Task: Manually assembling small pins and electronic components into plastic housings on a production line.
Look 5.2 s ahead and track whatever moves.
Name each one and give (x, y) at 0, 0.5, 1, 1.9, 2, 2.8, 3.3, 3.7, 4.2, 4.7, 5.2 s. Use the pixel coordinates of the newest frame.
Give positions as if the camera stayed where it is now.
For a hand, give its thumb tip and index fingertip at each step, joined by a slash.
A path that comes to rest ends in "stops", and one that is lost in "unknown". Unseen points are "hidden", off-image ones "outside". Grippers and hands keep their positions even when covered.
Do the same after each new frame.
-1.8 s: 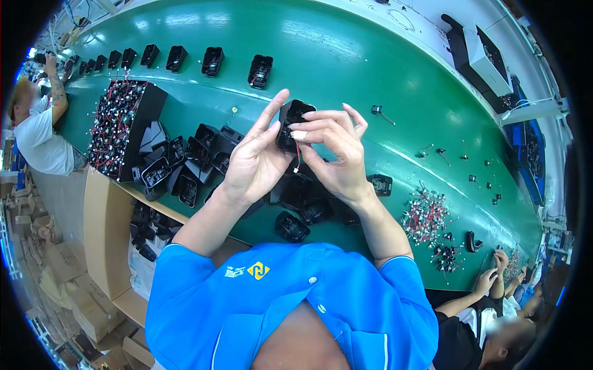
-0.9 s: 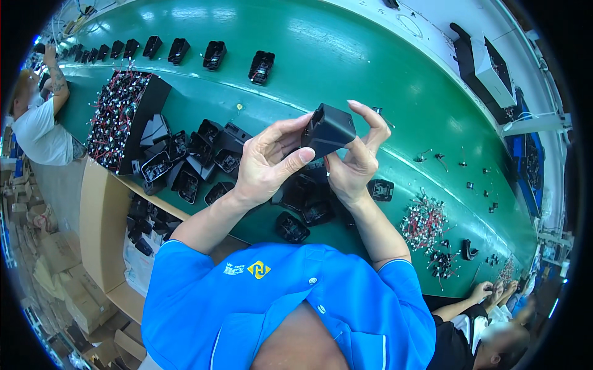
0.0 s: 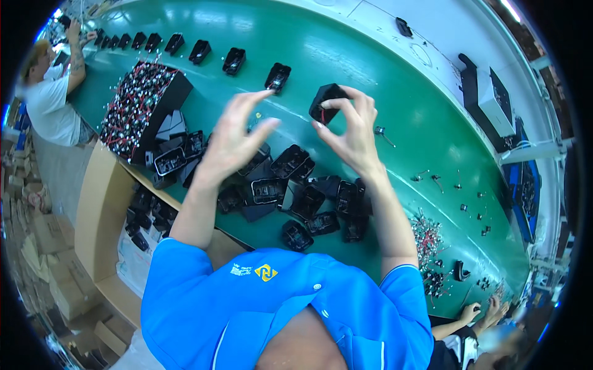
black plastic housing: (254, 146) (254, 146) (254, 146) (260, 124) (258, 128) (347, 128) (373, 167) (377, 164) (392, 180) (360, 119) (348, 110)
small wired component: (379, 130) (379, 130) (386, 130) (369, 133) (372, 132) (399, 127) (393, 187) hidden hidden hidden hidden
left hand: (273, 125)/(270, 99) (234, 134)/(240, 129) (252, 117)/(251, 114) (259, 103)/(274, 92) (261, 105)/(277, 94) (330, 138)/(338, 114) (353, 160)/(365, 128) (370, 175)/(364, 132) (374, 198)/(377, 155) (324, 155)/(324, 134) (300, 165)/(303, 148)
right hand: (317, 125)/(326, 109) (321, 119)/(327, 105) (375, 129)/(384, 123) (368, 132)/(366, 125) (370, 132)/(368, 125) (385, 131)/(389, 126) (369, 184)/(373, 180) (368, 182)/(375, 177) (372, 187)/(383, 176) (348, 137)/(359, 121) (374, 133)/(386, 124)

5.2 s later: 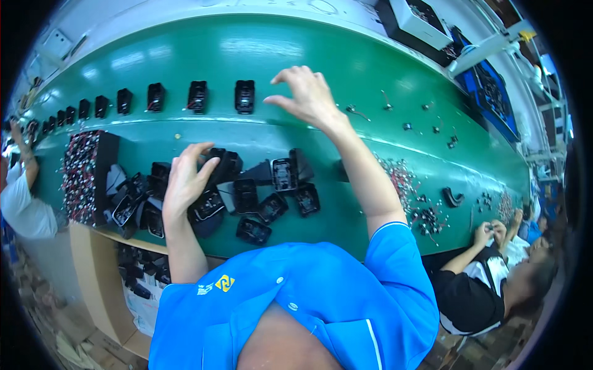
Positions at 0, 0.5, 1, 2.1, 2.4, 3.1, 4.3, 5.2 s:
black plastic housing: (214, 161) (206, 145) (249, 140) (281, 146) (287, 151) (286, 131) (304, 138) (274, 104)
small wired component: (326, 115) (328, 113) (318, 117) (327, 138) (299, 154) hidden hidden hidden
left hand: (214, 162)/(212, 147) (199, 144)/(200, 130) (241, 137)/(250, 115) (263, 135)/(273, 114) (264, 140)/(277, 114) (281, 143)/(275, 114) (300, 154)/(296, 127) (250, 137)/(248, 120)
right hand: (272, 102)/(281, 88) (322, 118)/(321, 109) (316, 123)/(314, 116) (322, 142)/(326, 133) (298, 164)/(297, 157) (297, 160)/(291, 153) (301, 151)/(304, 146) (270, 128)/(276, 112)

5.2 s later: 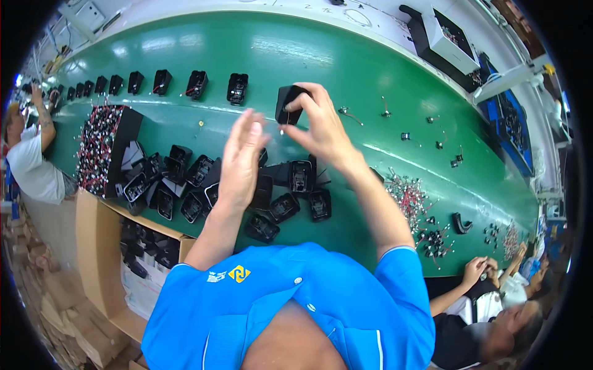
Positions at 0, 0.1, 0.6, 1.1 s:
black plastic housing: (261, 156) (261, 156) (258, 156) (263, 137)
left hand: (264, 133)/(265, 117) (251, 131)/(245, 111) (253, 153)/(262, 140) (257, 138)/(260, 130)
right hand: (285, 127)/(293, 113) (290, 116)/(296, 102) (299, 112)/(304, 96) (337, 113)/(332, 99)

